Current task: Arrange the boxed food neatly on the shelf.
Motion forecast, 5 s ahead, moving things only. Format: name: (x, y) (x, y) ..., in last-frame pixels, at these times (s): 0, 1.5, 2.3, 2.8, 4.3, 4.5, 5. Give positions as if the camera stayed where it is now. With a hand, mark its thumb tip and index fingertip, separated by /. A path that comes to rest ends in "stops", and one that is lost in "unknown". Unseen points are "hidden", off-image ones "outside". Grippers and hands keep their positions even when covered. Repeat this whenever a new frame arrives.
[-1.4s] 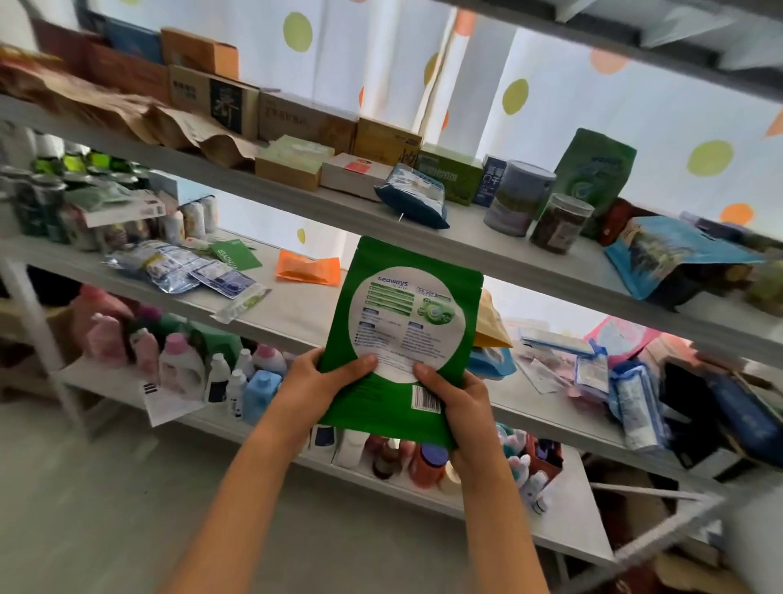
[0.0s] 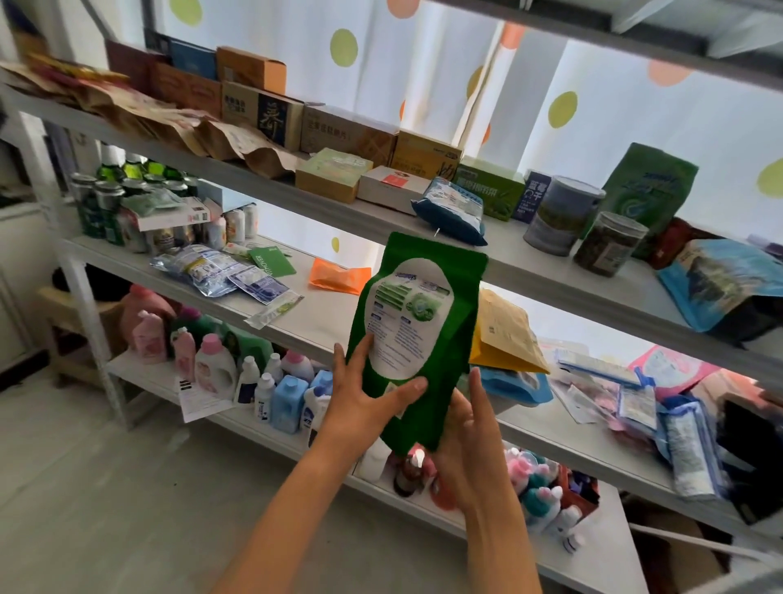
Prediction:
green Seaways laundry pod pouch: (414, 340) (480, 363) (651, 219) (699, 144) (575, 182) (589, 177) (577, 174)
left hand: (431, 381)/(377, 330) (425, 356)/(434, 367) (608, 216)/(595, 214) (662, 131)/(648, 154) (577, 144)/(568, 112) (613, 136)/(613, 115) (619, 160)/(638, 137)
right hand: (460, 375)/(422, 365) (505, 402)/(513, 393) (667, 253)/(670, 257) (740, 165)/(721, 177) (631, 176)/(622, 174) (657, 173)/(654, 152) (633, 219)/(639, 200)

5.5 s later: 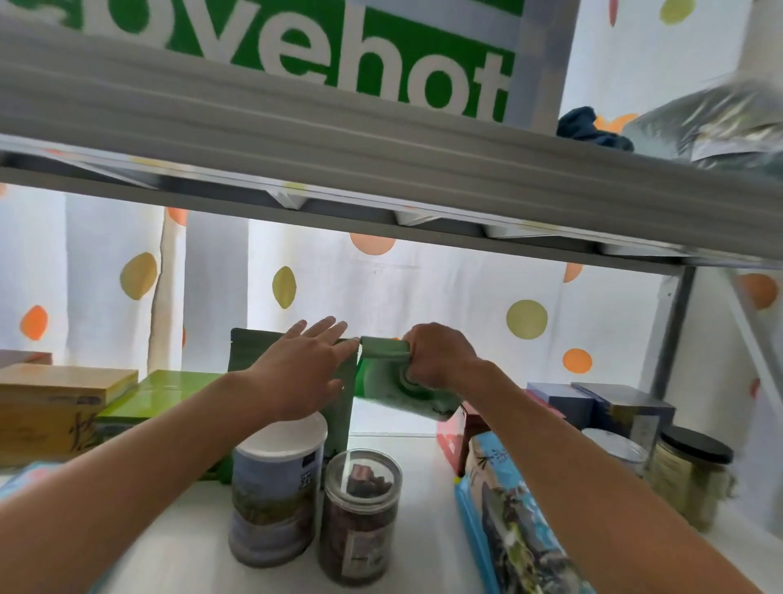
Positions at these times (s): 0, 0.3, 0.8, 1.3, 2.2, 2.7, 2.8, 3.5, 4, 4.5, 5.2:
green Seaways laundry pod pouch: (404, 380) (457, 356) (564, 430) hidden hidden hidden hidden hidden hidden hidden hidden
left hand: (351, 375)/(364, 327) (408, 376)/(409, 313) (478, 422)/(439, 338) outside unknown
right hand: (419, 369)/(409, 367) (457, 339)/(456, 344) (532, 388)/(537, 389) outside/(454, 584) unknown

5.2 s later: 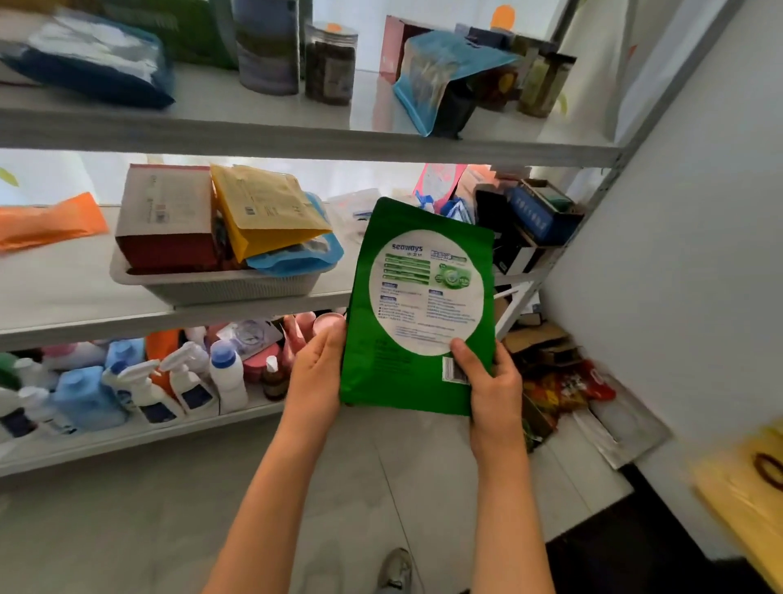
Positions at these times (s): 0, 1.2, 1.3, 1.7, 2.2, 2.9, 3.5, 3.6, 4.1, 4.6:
green Seaways laundry pod pouch: (420, 309) (560, 67) (553, 45) outside outside outside (347, 12) (347, 12) (345, 3) (345, 3)
red lucky cat box: (401, 44) (401, 44) (401, 44) (401, 44) (401, 44) (401, 44) (401, 44) (401, 44) (401, 44) outside
left hand: (339, 316)/(371, 328) (545, 44)/(530, 53) (537, 15)/(522, 28) outside outside outside outside outside (451, 30)/(442, 33) (452, 56)/(442, 50)
right hand: (452, 345)/(459, 326) (629, 76)/(629, 65) (622, 50)/(628, 39) outside outside outside outside outside (438, 18)/(426, 2) (442, 51)/(420, 28)

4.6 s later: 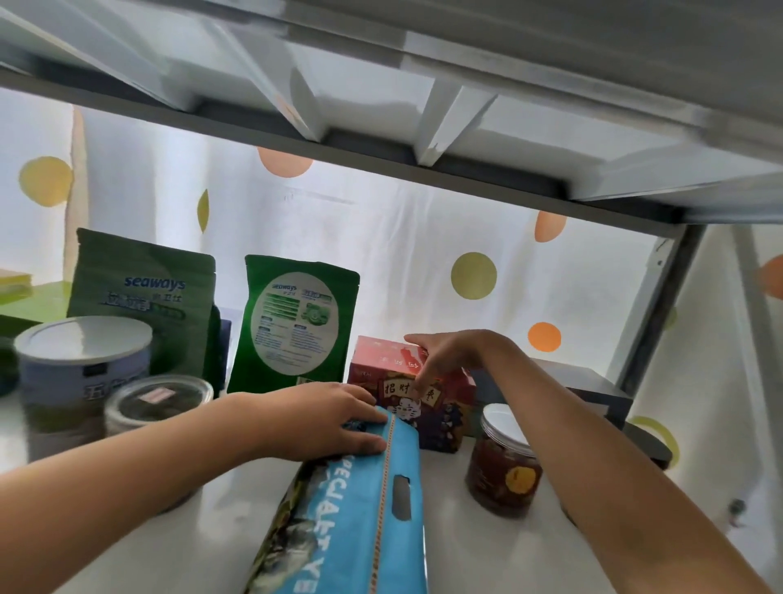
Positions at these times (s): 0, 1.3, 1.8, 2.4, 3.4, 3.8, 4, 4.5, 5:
left hand: (392, 444)/(398, 413) (350, 436)/(387, 258) outside/(531, 491) unknown
right hand: (409, 403)/(402, 354) (468, 332)/(465, 267) unknown

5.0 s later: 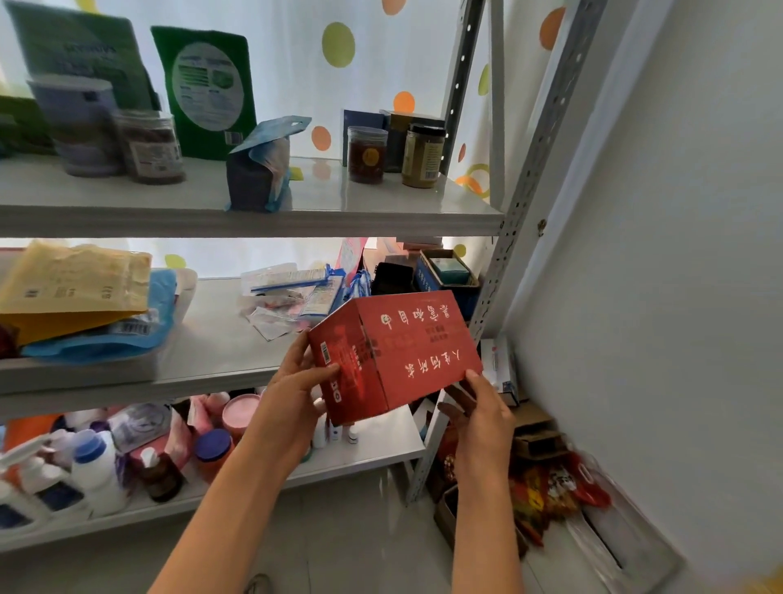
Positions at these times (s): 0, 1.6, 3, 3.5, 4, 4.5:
red lucky cat box: (394, 355) (398, 359) (368, 56) outside outside (292, 40)
left hand: (334, 370)/(324, 326) (319, 386)/(337, 327) (290, 80)/(317, 66) (276, 12)/outside (270, 41)/outside (264, 75)/(260, 59)
right hand: (466, 372)/(461, 366) (467, 364)/(449, 350) (442, 132)/(441, 105) (379, 42)/outside (349, 50)/(351, 5) (338, 76)/(335, 66)

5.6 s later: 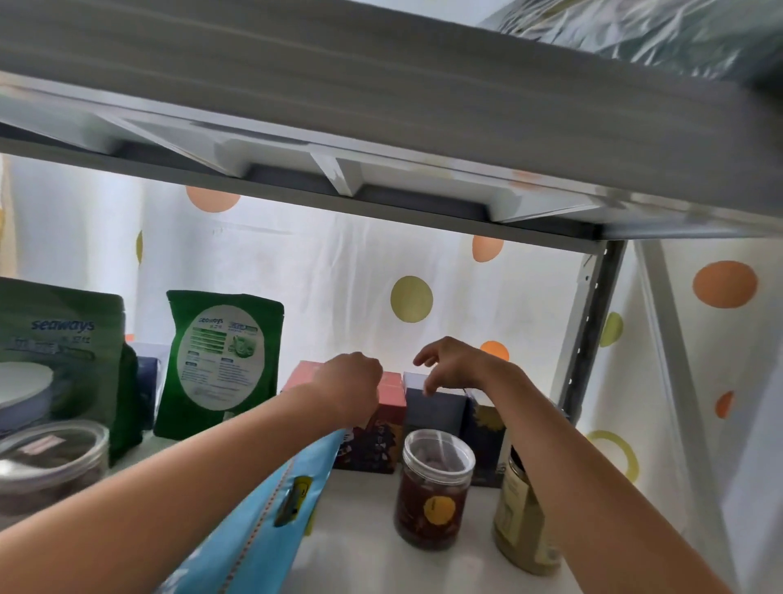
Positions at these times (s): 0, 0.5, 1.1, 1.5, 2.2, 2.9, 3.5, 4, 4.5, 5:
small blue-green gradient box: (433, 408) (434, 404) (482, 358) (533, 374) (511, 387) (486, 389) (493, 392) (499, 398) (506, 391) (485, 395)
left hand: (365, 382)/(364, 388) (379, 414)/(371, 399) (426, 350)/(417, 360) (481, 350)/(469, 361) (448, 366)/(478, 380) (439, 382)/(433, 379) (460, 399)/(443, 380) (449, 412)/(451, 373) (467, 418)/(465, 368) (439, 413)/(439, 363)
right hand: (425, 395)/(416, 363) (430, 414)/(419, 374) (480, 338)/(487, 293) (552, 333)/(555, 313) (552, 369)/(552, 363) (530, 391)/(533, 380) (535, 396)/(547, 377) (527, 427)/(543, 382) (534, 407)/(552, 385) (518, 416)/(533, 371)

